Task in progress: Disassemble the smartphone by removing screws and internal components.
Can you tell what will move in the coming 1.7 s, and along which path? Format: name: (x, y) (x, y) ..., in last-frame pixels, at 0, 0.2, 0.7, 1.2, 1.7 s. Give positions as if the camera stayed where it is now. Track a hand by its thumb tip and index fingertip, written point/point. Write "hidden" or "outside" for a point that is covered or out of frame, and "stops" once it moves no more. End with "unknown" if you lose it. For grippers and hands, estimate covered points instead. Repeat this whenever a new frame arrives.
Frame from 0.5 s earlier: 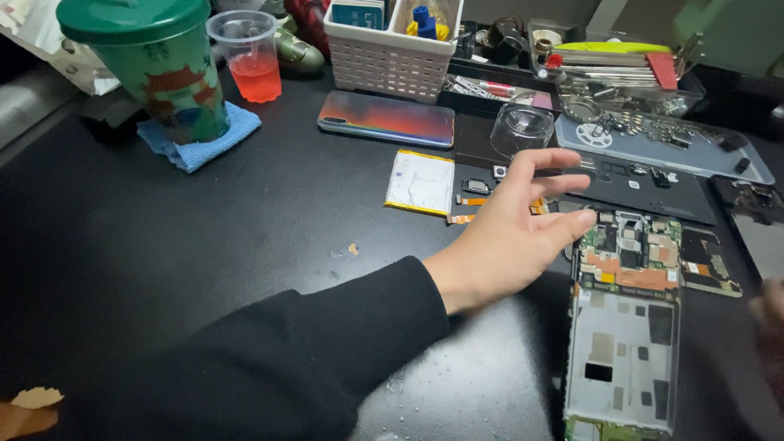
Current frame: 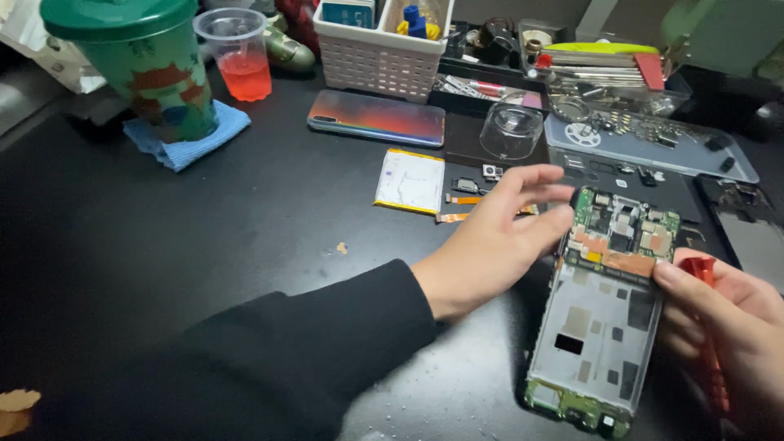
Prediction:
opened smartphone chassis with circuit board: (600, 311) (603, 307) (609, 304) (611, 286) (605, 287)
red precision screwdriver: (709, 343) (712, 347) (719, 336) (745, 291) (678, 300)
left hand: (564, 213)/(561, 178) (591, 248)/(609, 240) (590, 269)/(616, 230) (588, 261)/(615, 225) (585, 262)/(612, 219)
right hand: (660, 267)/(680, 300) (668, 266)/(666, 277) (692, 241)/(708, 299) outside (774, 386)/(722, 355)

